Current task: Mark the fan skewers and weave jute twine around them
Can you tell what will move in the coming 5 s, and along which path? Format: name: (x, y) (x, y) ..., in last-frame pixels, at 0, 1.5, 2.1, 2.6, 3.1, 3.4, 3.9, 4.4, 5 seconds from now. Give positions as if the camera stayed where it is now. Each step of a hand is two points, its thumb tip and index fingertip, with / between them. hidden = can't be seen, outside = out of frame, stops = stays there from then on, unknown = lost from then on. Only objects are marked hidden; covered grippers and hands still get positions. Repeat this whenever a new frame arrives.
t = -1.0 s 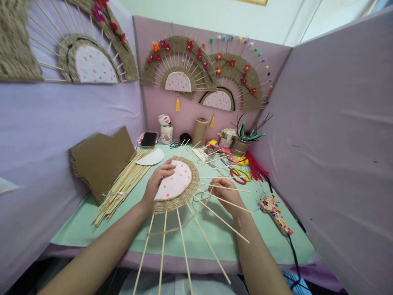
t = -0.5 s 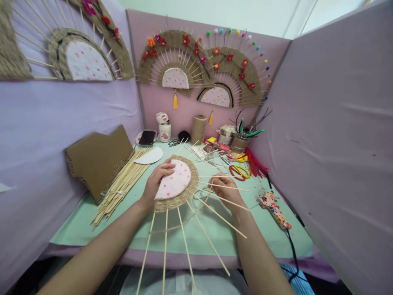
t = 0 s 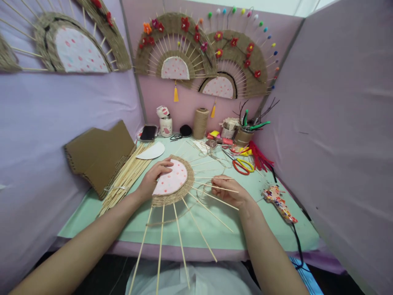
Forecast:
skewer fan with pink dotted center: (177, 180) (162, 172) (166, 175) (168, 177) (170, 179) (171, 179) (171, 179) (182, 177) (195, 174)
loose jute twine strand: (208, 189) (219, 178) (205, 176) (204, 183) (204, 185) (203, 185) (204, 185) (206, 180) (219, 182)
left hand: (170, 178)/(172, 173) (152, 178)/(159, 166) (157, 177)/(164, 168) (162, 177)/(166, 169) (164, 179)/(168, 171) stops
right hand: (212, 180)/(213, 182) (229, 174)/(227, 170) (208, 177)/(208, 176) (205, 186)/(201, 181) (208, 192)/(203, 184) (208, 191)/(203, 184) (209, 191)/(203, 184) (207, 191)/(204, 185) (199, 177)/(196, 168)

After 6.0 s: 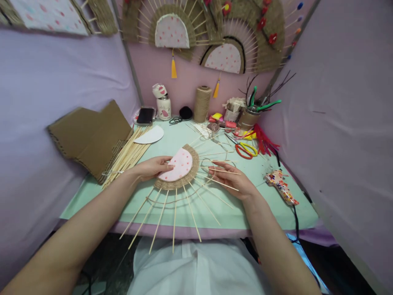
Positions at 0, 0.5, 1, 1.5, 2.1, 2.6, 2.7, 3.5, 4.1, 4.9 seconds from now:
skewer fan with pink dotted center: (182, 168) (181, 168) (181, 165) (182, 163) (189, 159) (192, 165) (192, 165) (193, 168) (193, 164) (190, 163)
loose jute twine strand: (209, 166) (215, 168) (212, 168) (217, 166) (226, 164) (220, 167) stops
left hand: (175, 168)/(181, 162) (173, 165)/(179, 159) (172, 163)/(178, 156) (175, 162)/(179, 157) (182, 160)/(185, 155) (187, 166)/(189, 159) (187, 166)/(189, 159) (189, 169)/(190, 163) (187, 166)/(188, 158) (184, 162)/(185, 154)
right hand: (217, 172)/(215, 161) (226, 176)/(225, 162) (202, 171)/(203, 176) (221, 171)/(218, 164) (236, 166)/(233, 164) (222, 172)/(222, 167) (222, 172)/(222, 167) (225, 173)/(223, 168) stops

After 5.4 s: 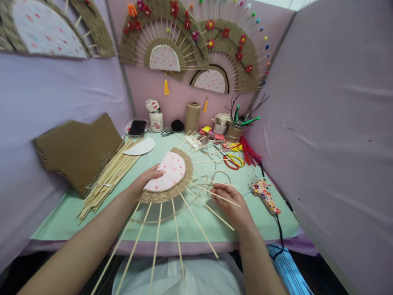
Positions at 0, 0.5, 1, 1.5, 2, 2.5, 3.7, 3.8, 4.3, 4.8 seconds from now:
skewer fan with pink dotted center: (173, 175) (163, 170) (162, 171) (166, 171) (169, 176) stops
loose jute twine strand: (211, 181) (217, 188) stops
floral hot glue gun: (264, 194) (264, 194) (265, 191) (283, 180) (240, 188) (218, 183) (217, 184) stops
left hand: (166, 172)/(171, 164) (158, 167)/(161, 162) (157, 168)/(158, 161) (160, 167)/(164, 162) (164, 174)/(168, 165) (164, 174)/(168, 167) stops
right hand: (217, 189)/(214, 185) (311, 223)/(296, 208) (263, 193)/(273, 186) (276, 186)/(275, 181) (239, 194)/(235, 202) (217, 187)/(222, 201) stops

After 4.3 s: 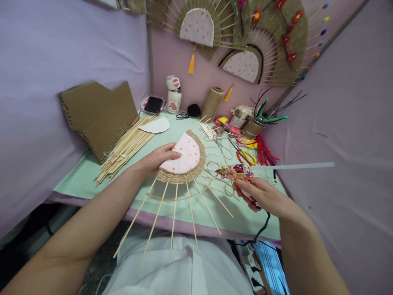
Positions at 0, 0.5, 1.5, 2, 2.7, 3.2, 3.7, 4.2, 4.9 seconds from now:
loose jute twine strand: (223, 182) (223, 182) (223, 182) (223, 182) (223, 182) (223, 182) (217, 173) (219, 170) (223, 166)
floral hot glue gun: (238, 176) (238, 176) (237, 176) (237, 177) (280, 173) (271, 192) (274, 196) stops
right hand: (235, 180)/(241, 196) (235, 180)/(239, 195) (235, 181)/(240, 196) (235, 181)/(243, 198) (273, 180)/(269, 192) (271, 194)/(276, 188) (225, 168)/(221, 161) (222, 165)/(219, 167) (224, 159)/(223, 158)

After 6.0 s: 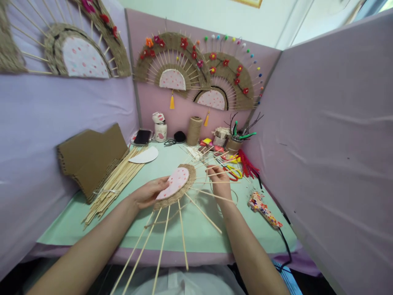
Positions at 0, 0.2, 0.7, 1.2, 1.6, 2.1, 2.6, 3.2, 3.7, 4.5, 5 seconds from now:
skewer fan with pink dotted center: (177, 186) (173, 180) (181, 181) (192, 187) (184, 186) (183, 187) (185, 188) stops
loose jute twine strand: (209, 171) (210, 169) (208, 167) (214, 195) stops
floral hot glue gun: (262, 208) (262, 208) (262, 208) (262, 208) (258, 203) (263, 201) (241, 179) (220, 176) (219, 174) (218, 174) (236, 188)
left hand: (172, 184)/(180, 179) (169, 180)/(175, 179) (180, 182)/(187, 177) (191, 187)/(201, 182) (184, 180)/(194, 179) (184, 181)/(194, 181) (186, 183)/(196, 183) (187, 186)/(197, 185) (188, 186)/(197, 185) stops
right hand: (209, 169)/(208, 169) (212, 168)/(212, 167) (207, 169)/(208, 164) (225, 180)/(227, 175) (260, 205)/(267, 201) (260, 204)/(261, 200) (231, 183)/(225, 182) (212, 179)/(209, 181) (212, 179)/(209, 183) (211, 180)/(209, 185) unknown

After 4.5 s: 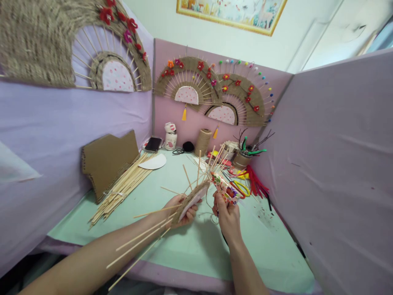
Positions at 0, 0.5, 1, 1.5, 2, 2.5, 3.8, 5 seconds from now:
skewer fan with pink dotted center: (191, 202) (192, 200) (187, 193) (176, 196) (177, 198) (177, 198) (169, 193) (170, 197)
loose jute twine strand: (211, 211) (211, 211) (211, 211) (203, 200) (206, 201) (206, 201) (204, 195) (220, 195)
floral hot glue gun: (226, 188) (244, 206) (261, 223) stops
left hand: (193, 198)/(201, 198) (192, 198)/(200, 198) (183, 194)/(190, 191) (172, 191)/(178, 186) (173, 193)/(178, 186) (172, 193)/(177, 186) (164, 189)/(171, 184) (164, 192)/(171, 187)

